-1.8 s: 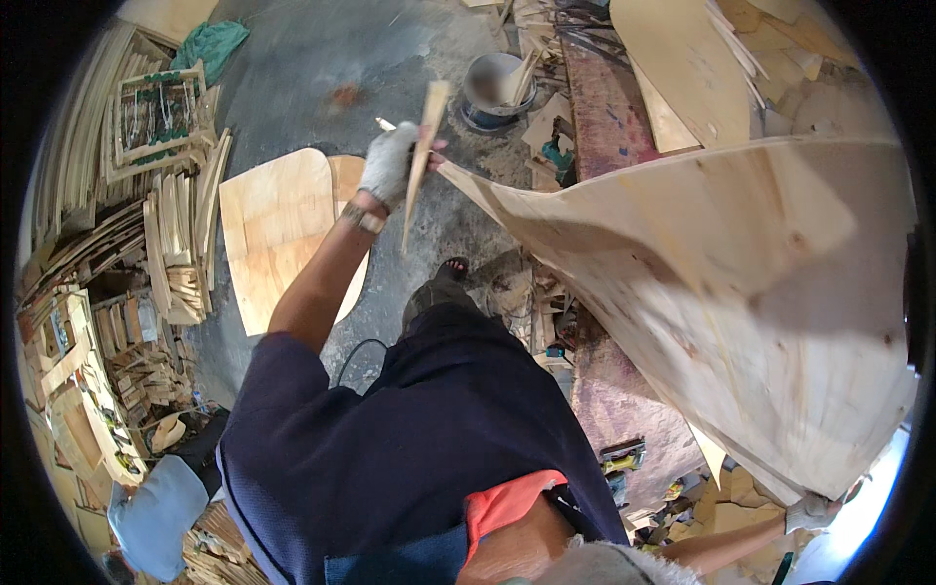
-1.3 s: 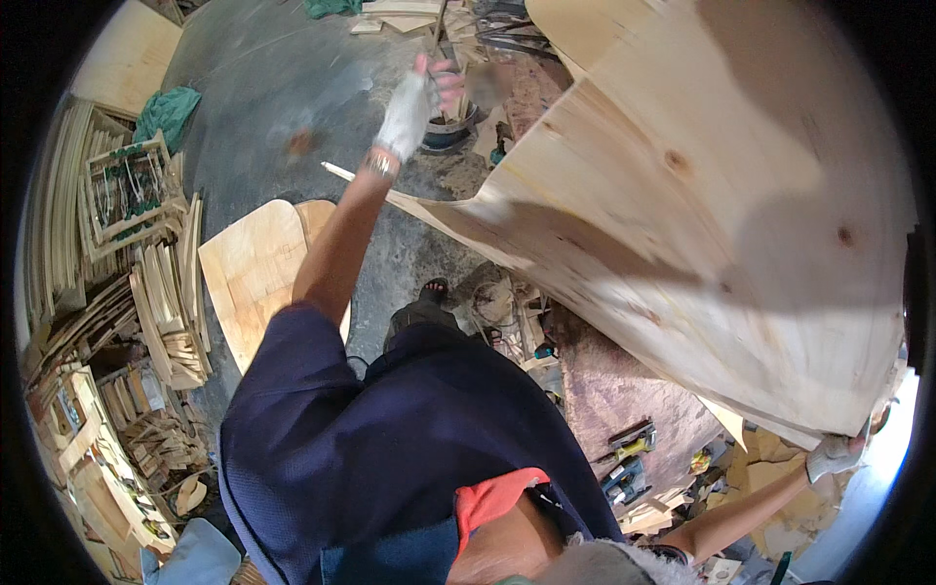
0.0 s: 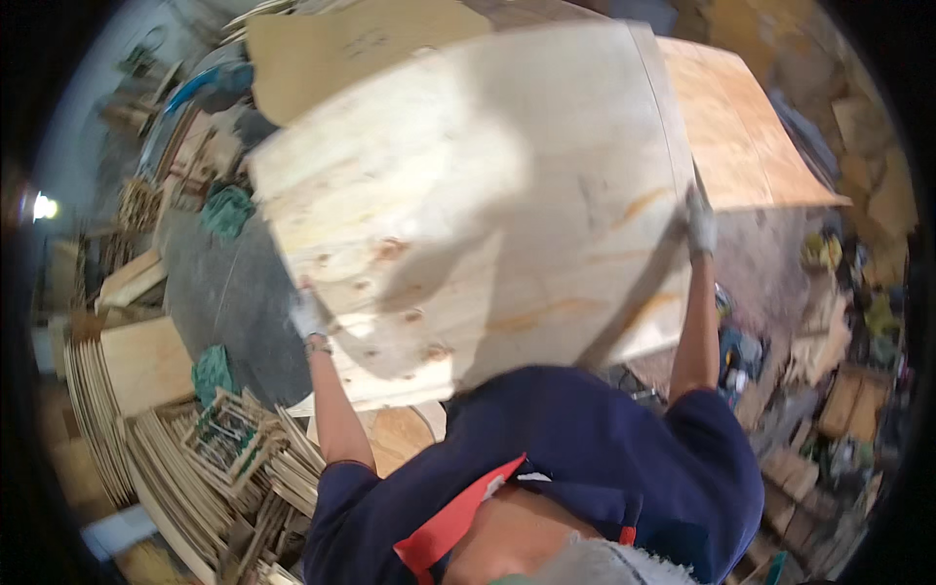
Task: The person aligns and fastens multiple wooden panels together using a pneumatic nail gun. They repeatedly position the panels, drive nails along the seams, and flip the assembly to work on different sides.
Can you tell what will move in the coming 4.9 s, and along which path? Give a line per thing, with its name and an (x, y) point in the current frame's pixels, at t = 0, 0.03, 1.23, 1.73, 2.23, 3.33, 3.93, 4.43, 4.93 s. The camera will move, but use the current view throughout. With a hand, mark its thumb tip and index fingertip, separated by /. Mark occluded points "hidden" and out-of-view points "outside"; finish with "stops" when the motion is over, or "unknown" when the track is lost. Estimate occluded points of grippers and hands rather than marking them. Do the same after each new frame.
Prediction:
large pale curved plywood panel: (490, 219) (478, 221) (498, 225) (489, 241) stops
yellow pneumatic nail gun: (722, 304) (722, 304) (701, 307) (699, 308) (675, 386) (652, 370) (647, 364) (649, 359) (660, 211)
left hand: (302, 280)/(303, 293) (309, 274)/(313, 289) (475, 238)/(443, 213) (531, 333)/(549, 304) (505, 347)/(523, 322) (635, 273)/(637, 240) unknown
right hand: (691, 182)/(689, 192) (684, 185)/(683, 195) (695, 318)/(710, 323) (689, 314)/(713, 319) (667, 377)/(678, 376) (645, 383)/(655, 357) (639, 376)/(651, 351) (641, 369)/(651, 354) (650, 205)/(653, 203)

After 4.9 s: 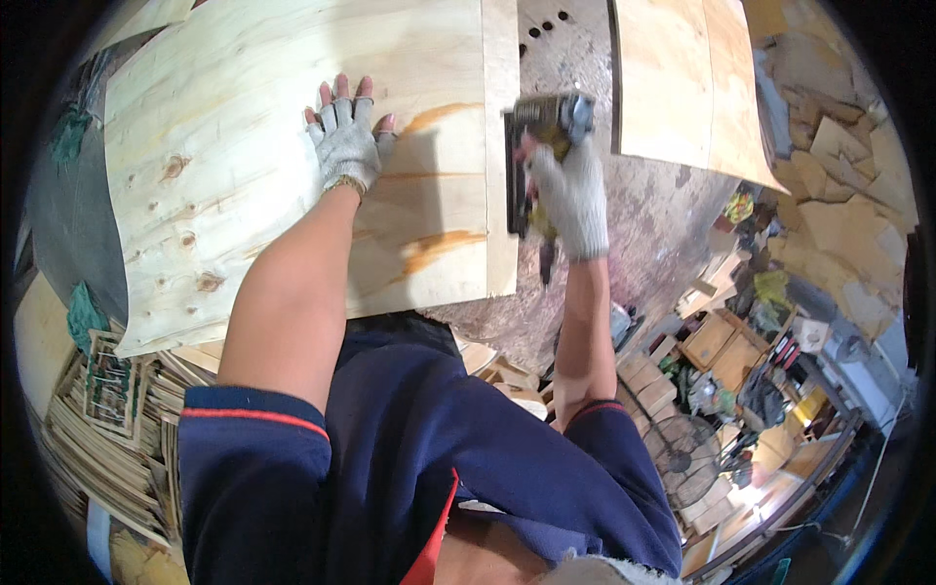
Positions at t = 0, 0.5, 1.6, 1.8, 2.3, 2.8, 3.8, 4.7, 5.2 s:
yellow pneumatic nail gun: (544, 146) (516, 24) outside outside outside outside (518, 47) (524, 111) (524, 143)
right hand: (528, 145)/(535, 138) (502, 23)/(511, 14) outside outside outside outside (505, 40)/(506, 40) (509, 110)/(513, 102) (508, 146)/(513, 136)

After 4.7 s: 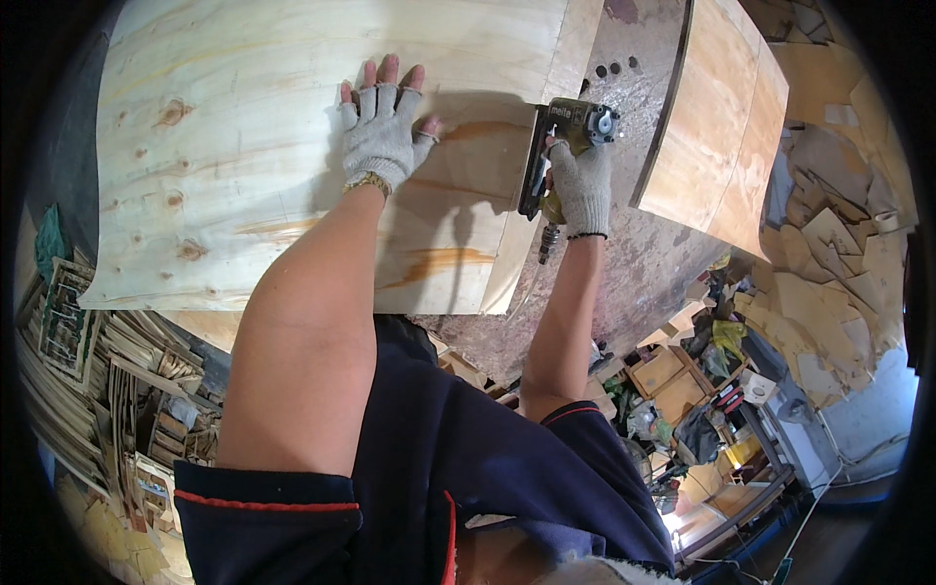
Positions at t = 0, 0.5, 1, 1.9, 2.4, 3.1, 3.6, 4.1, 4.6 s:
yellow pneumatic nail gun: (565, 146) (555, 179) (543, 215) (526, 267) (517, 287) (506, 314) (498, 326) (491, 333) (510, 329)
left hand: (429, 116)/(418, 68) (430, 116)/(420, 68) (428, 113)/(418, 65) (417, 113)/(405, 64) (417, 111)/(405, 62) (415, 107)/(405, 61) (415, 104)/(406, 60) (414, 101)/(407, 57) (427, 99)/(409, 52)
right hand: (552, 142)/(555, 132) (540, 178)/(545, 166) (527, 216)/(530, 210) (507, 273)/(515, 258) (499, 293)/(506, 278) (487, 320)/(496, 309) (480, 335)/(493, 324) (473, 349)/(489, 333) (488, 337)/(538, 326)

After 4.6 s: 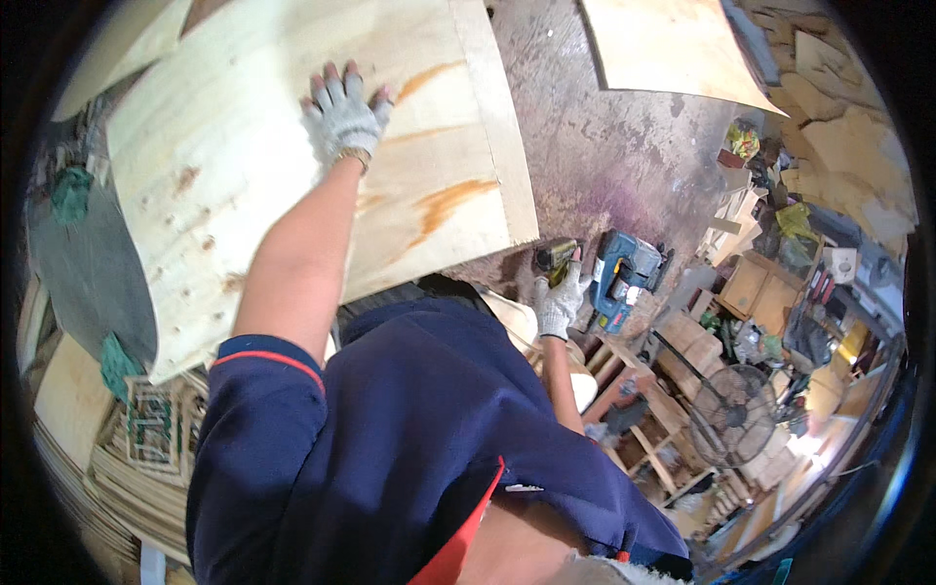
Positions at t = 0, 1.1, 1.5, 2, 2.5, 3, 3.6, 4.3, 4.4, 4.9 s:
orange curved plywood panel: (665, 47) (655, 6) (675, 12) (638, 66) (458, 88) (377, 91) (432, 119) (400, 103) stops
yellow pneumatic nail gun: (554, 259) (571, 300) stops
thin orange wood sliver: hidden hidden hidden hidden hidden hidden (699, 283) (704, 330) (721, 312) (489, 171)
left hand: (382, 89)/(349, 63) (302, 336)/(310, 335) (289, 313)/(279, 301) (403, 147)/(440, 153) (255, 212)/(275, 189) (208, 223)/(201, 222) (395, 203)/(381, 166) unknown
right hand: (543, 282)/(585, 249) (607, 67)/(590, 71) (619, 56)/(611, 59) (515, 174)/(505, 191) (510, 285)/(516, 300) (650, 290)/(644, 300) (704, 270)/(693, 267) (713, 325)/(702, 314) (724, 310)/(715, 301) (475, 184)/(473, 182)

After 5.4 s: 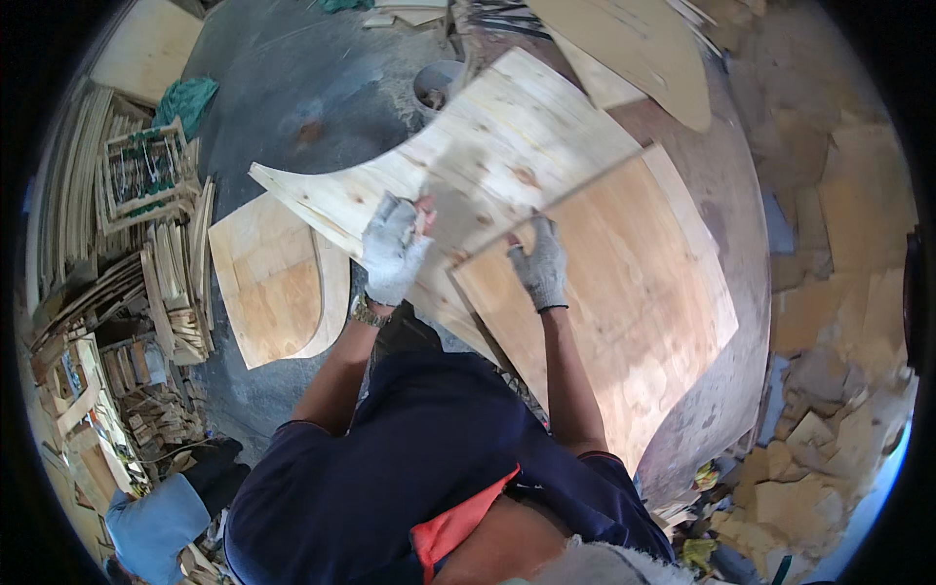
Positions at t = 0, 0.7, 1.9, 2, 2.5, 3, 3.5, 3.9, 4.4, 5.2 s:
orange curved plywood panel: (614, 292) (626, 313) (583, 299) (583, 295) (610, 311) (750, 386) (721, 289) (686, 261) (645, 238) (565, 275)
left hand: (431, 218)/(426, 209) (409, 85)/(395, 82) (497, 386)/(516, 342) (497, 389)/(519, 347) (540, 368)/(569, 363) (698, 575)/(748, 524) unknown
right hand: (507, 240)/(535, 211) (487, 250)/(527, 216) (594, 466)/(591, 455) (596, 467)/(591, 455) (625, 509)/(623, 491) outside/(729, 567) (706, 405)/(708, 391) (699, 421)/(700, 409) (710, 398)/(690, 398) (654, 366)/(653, 386)

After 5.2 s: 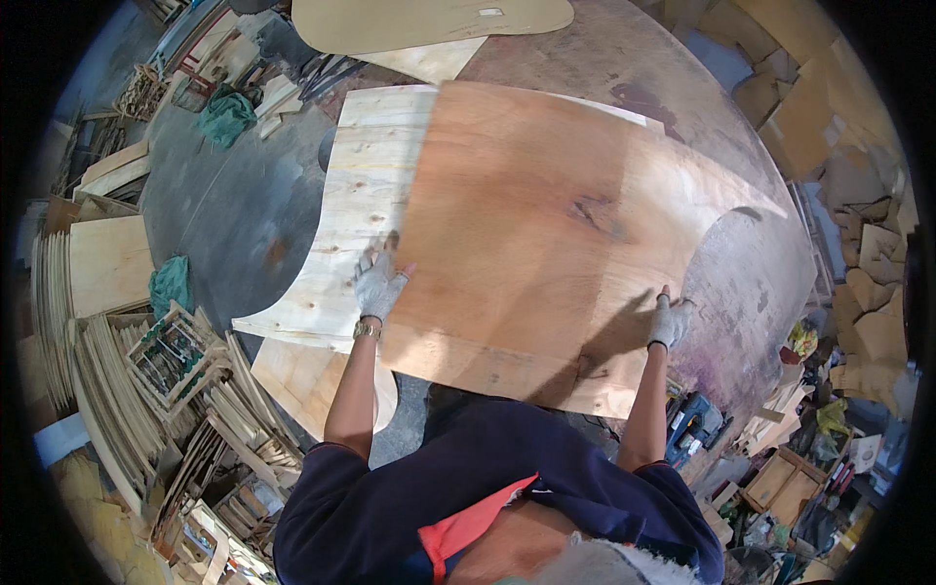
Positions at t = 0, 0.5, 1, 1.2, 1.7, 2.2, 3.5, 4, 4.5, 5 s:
orange curved plywood panel: (541, 241) (547, 252) (542, 250) (550, 248) (570, 231) (564, 223) (549, 217) (562, 226) (560, 237) (563, 249)
small pale rectangular plywood panel: (431, 58) (431, 58) (433, 64) (442, 37) (410, 87) (359, 251) (354, 232) (367, 242) (370, 265) (367, 268)
left hand: (407, 264)/(383, 257) (379, 149)/(385, 146) (401, 64)/(406, 67) (411, 32)/(412, 37) (375, 117)/(380, 109) (334, 353)/(337, 336) (359, 323)/(364, 320) (359, 337)/(367, 338) (385, 332)/(389, 336) (372, 329)/(377, 331)
right hand: (665, 283)/(680, 301) (552, 380)/(562, 388) (574, 409)/(557, 410) (584, 401)/(572, 396) (637, 357)/(627, 339) (634, 337)/(620, 322) (621, 335)/(608, 330) (625, 339)/(614, 337) (615, 343)/(605, 361) (664, 391)/(667, 398)

